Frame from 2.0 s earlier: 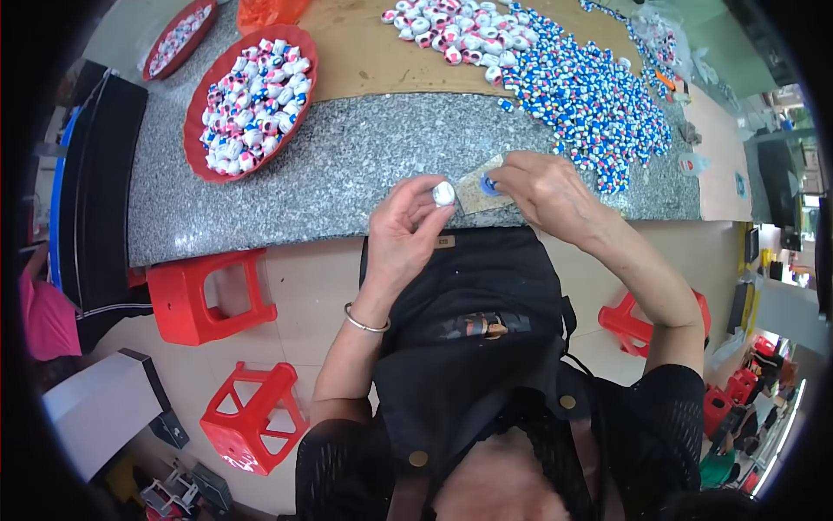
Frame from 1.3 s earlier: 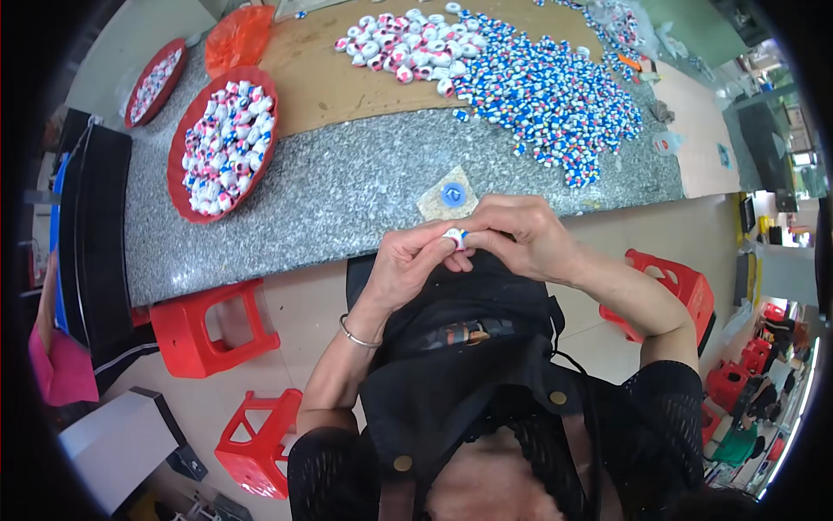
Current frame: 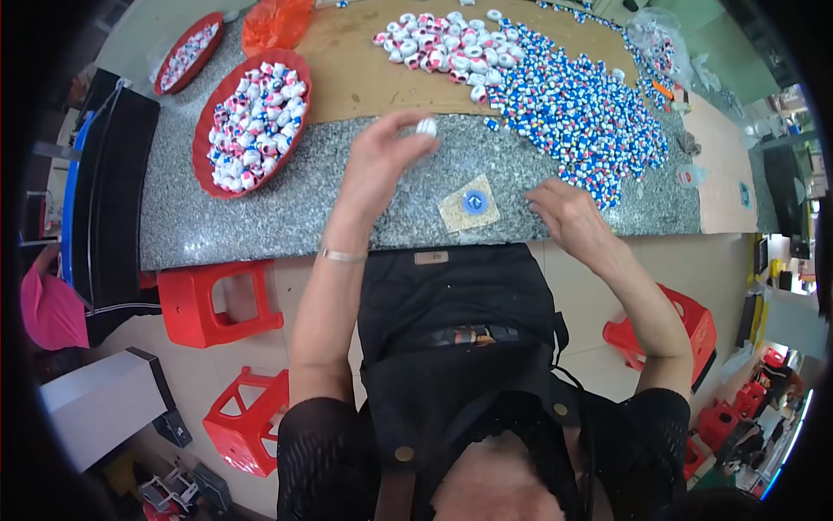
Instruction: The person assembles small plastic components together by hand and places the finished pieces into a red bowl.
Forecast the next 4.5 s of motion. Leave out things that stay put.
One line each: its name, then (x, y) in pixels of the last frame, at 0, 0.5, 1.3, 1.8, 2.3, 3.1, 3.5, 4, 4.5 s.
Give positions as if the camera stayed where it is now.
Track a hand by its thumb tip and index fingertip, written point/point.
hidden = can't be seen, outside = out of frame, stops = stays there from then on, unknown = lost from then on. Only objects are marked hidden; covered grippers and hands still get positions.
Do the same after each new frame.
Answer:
white and pink plastic shell: (427, 126) (405, 223) (469, 235) (348, 170) hidden hidden hidden hidden hidden
small blue and white plastic insert: hidden hidden (483, 230) (359, 159) hidden hidden hidden hidden hidden
white and pink plastic shell: hidden (420, 87) (420, 87) (420, 87) (422, 86) (428, 221) (417, 225) (432, 217) (461, 245)
small blue and white plastic insert: hidden hidden hidden hidden hidden hidden hidden (473, 200) (474, 243)
left hand: (427, 132)/(430, 119) (409, 240)/(404, 206) (465, 246)/(477, 222) (353, 179)/(350, 153) (432, 92)/(421, 78) (422, 235)/(430, 204) (423, 241)/(416, 208) (437, 227)/(431, 200) (457, 239)/(473, 220)
right hand: (538, 207)/(532, 200) (496, 206)/(486, 197) (489, 235)/(481, 225) (558, 193)/(546, 177) (566, 184)/(552, 174) (538, 204)/(530, 192) (499, 212)/(490, 202) (483, 206)/(478, 196) (481, 246)/(472, 236)

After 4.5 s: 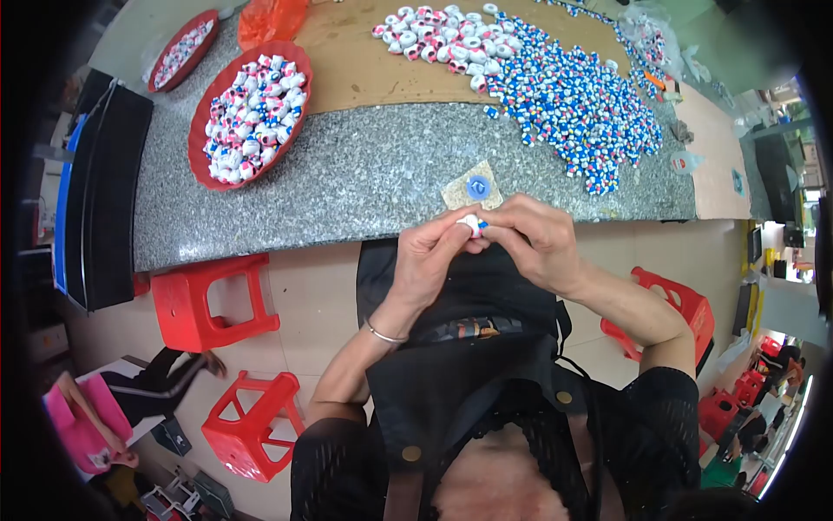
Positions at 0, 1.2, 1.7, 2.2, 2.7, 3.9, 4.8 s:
white and pink plastic shell: hidden hidden (374, 32) (430, 163) (413, 211) (475, 227) hidden
small blue and white plastic insert: hidden hidden hidden hidden (522, 185) (487, 225) hidden
left hand: (464, 222)/(479, 204) (383, 55)/(379, 37) (376, 34)/(378, 23) (439, 173)/(436, 140) (419, 226)/(412, 196) (475, 235)/(488, 215) (369, 83)/(372, 70)
right hand: (490, 227)/(480, 216) (535, 165)/(527, 157) (535, 193)/(539, 192) (536, 189)/(539, 187) (533, 192)/(527, 181) (496, 225)/(482, 219) (497, 118)/(487, 112)

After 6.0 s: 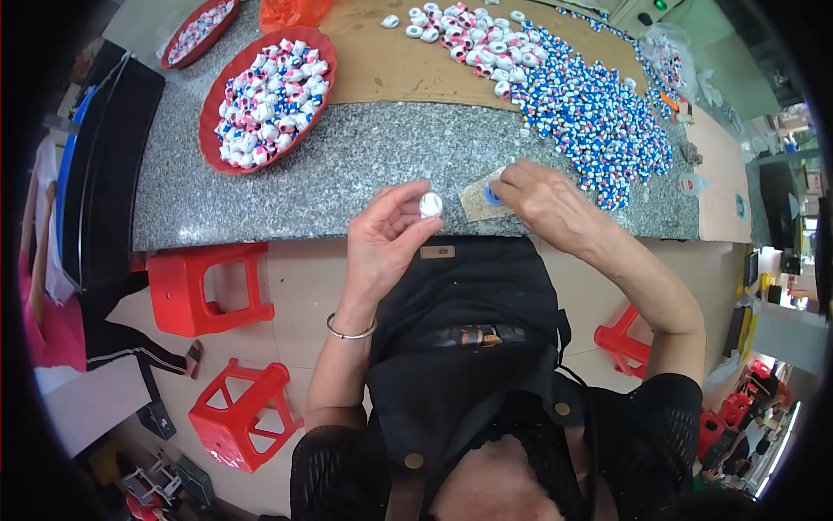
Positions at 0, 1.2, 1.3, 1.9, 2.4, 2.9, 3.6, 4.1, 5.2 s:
white and pink plastic shell: (431, 204) (353, 139) (274, 127) hidden hidden hidden hidden hidden hidden
white and pink plastic shell: hidden hidden hidden hidden hidden (483, 68) (435, 209) (492, 215) hidden
small blue and white plastic insert: hidden hidden hidden (553, 154) (552, 167) (551, 179) (526, 193) (503, 204) hidden
left hand: (436, 224)/(431, 189) (362, 150)/(358, 124) (286, 119)/(279, 92) (504, 91)/(500, 78) (459, 71)/(459, 57) (492, 84)/(495, 63) (436, 226)/(436, 192) (485, 225)/(493, 198) (151, 51)/(161, 50)
right hand: (519, 204)/(509, 197) (541, 149)/(530, 134) (545, 135)/(534, 123) (560, 160)/(552, 149) (563, 194)/(549, 179) (559, 184)/(557, 176) (514, 203)/(508, 196) (508, 212)/(499, 204) (527, 153)/(521, 143)

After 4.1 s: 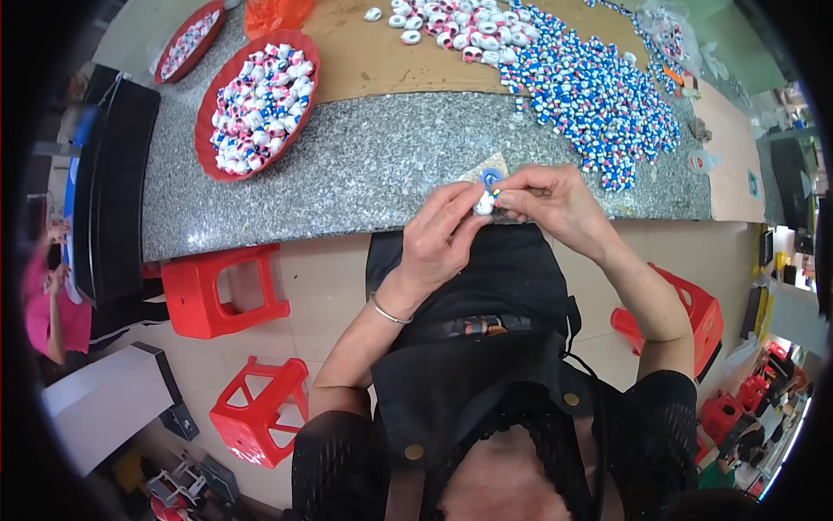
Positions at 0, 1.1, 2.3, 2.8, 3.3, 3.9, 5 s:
white and pink plastic shell: hidden hidden (405, 141) (461, 168) (451, 173) (436, 182) (493, 211)
small blue and white plastic insert: hidden hidden hidden hidden hidden (492, 179) (503, 214)
left hand: (479, 215)/(484, 187) (139, 73)/(149, 70) (404, 151)/(405, 123) (456, 178)/(461, 149) (440, 184)/(449, 154) (440, 201)/(435, 170) (485, 216)/(503, 209)
right hand: (501, 201)/(491, 193) (518, 138)/(512, 127) (523, 115)/(518, 109) (552, 189)/(543, 177) (553, 188)/(549, 177) (514, 186)/(511, 179) (509, 216)/(502, 208)

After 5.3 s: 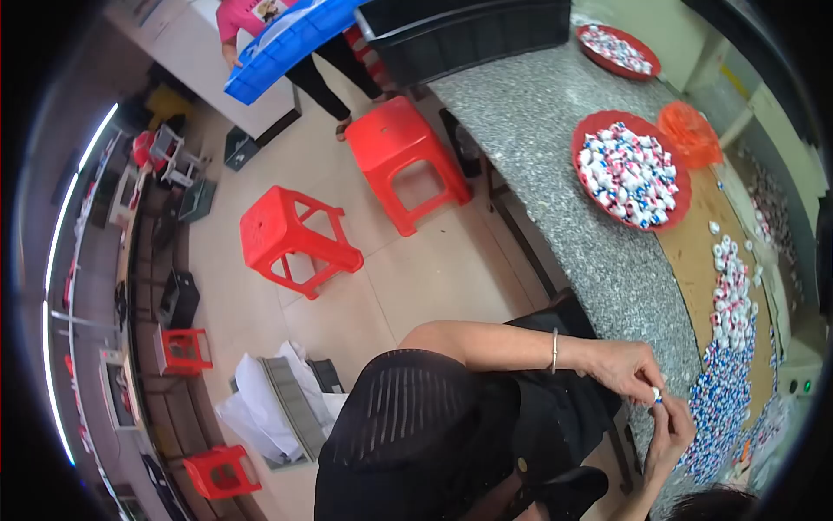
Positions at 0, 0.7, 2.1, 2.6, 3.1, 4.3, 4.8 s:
left hand: (649, 399)/(654, 405) (624, 199)/(640, 187) (612, 271)/(616, 251) (614, 267)/(623, 254) (691, 290)/(702, 283) (705, 315)/(711, 307) (705, 315)/(710, 308)
right hand: (657, 406)/(661, 394) (679, 420)/(686, 411) (715, 365)/(718, 355) (696, 407)/(698, 402) (672, 430)/(679, 433) (674, 422)/(674, 427) (676, 425)/(673, 430)

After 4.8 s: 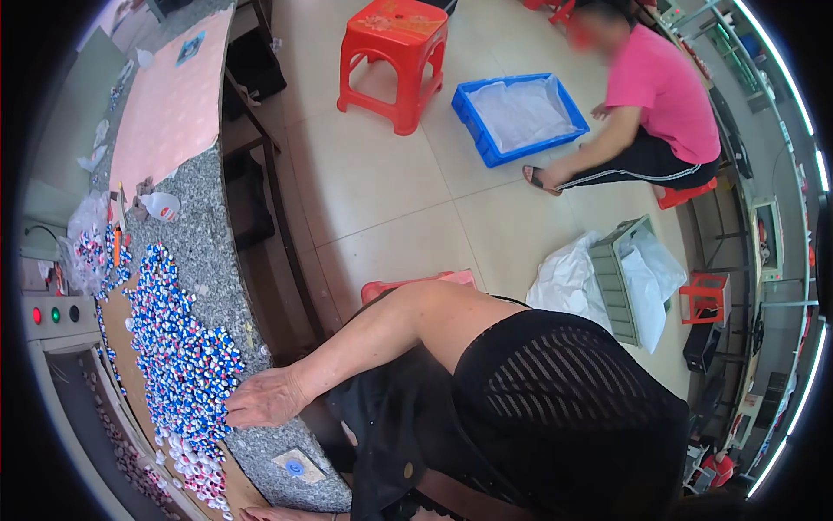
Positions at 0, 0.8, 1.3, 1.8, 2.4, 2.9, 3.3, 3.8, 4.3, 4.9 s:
left hand: (239, 492)/(231, 489) (248, 497)/(241, 495) (246, 514)/(239, 511) (247, 513)/(239, 509) (243, 506)/(234, 503) (245, 511)/(239, 509) outside (334, 519)/outside outside/(351, 520) outside
right hand: (247, 431)/(246, 420) (253, 429)/(249, 423) (251, 433)/(248, 421) (249, 428)/(247, 418) (246, 431)/(247, 419) (250, 427)/(250, 418) (250, 419)/(238, 427) (251, 410)/(241, 410) (250, 456)/(240, 447) (247, 433)/(239, 429)

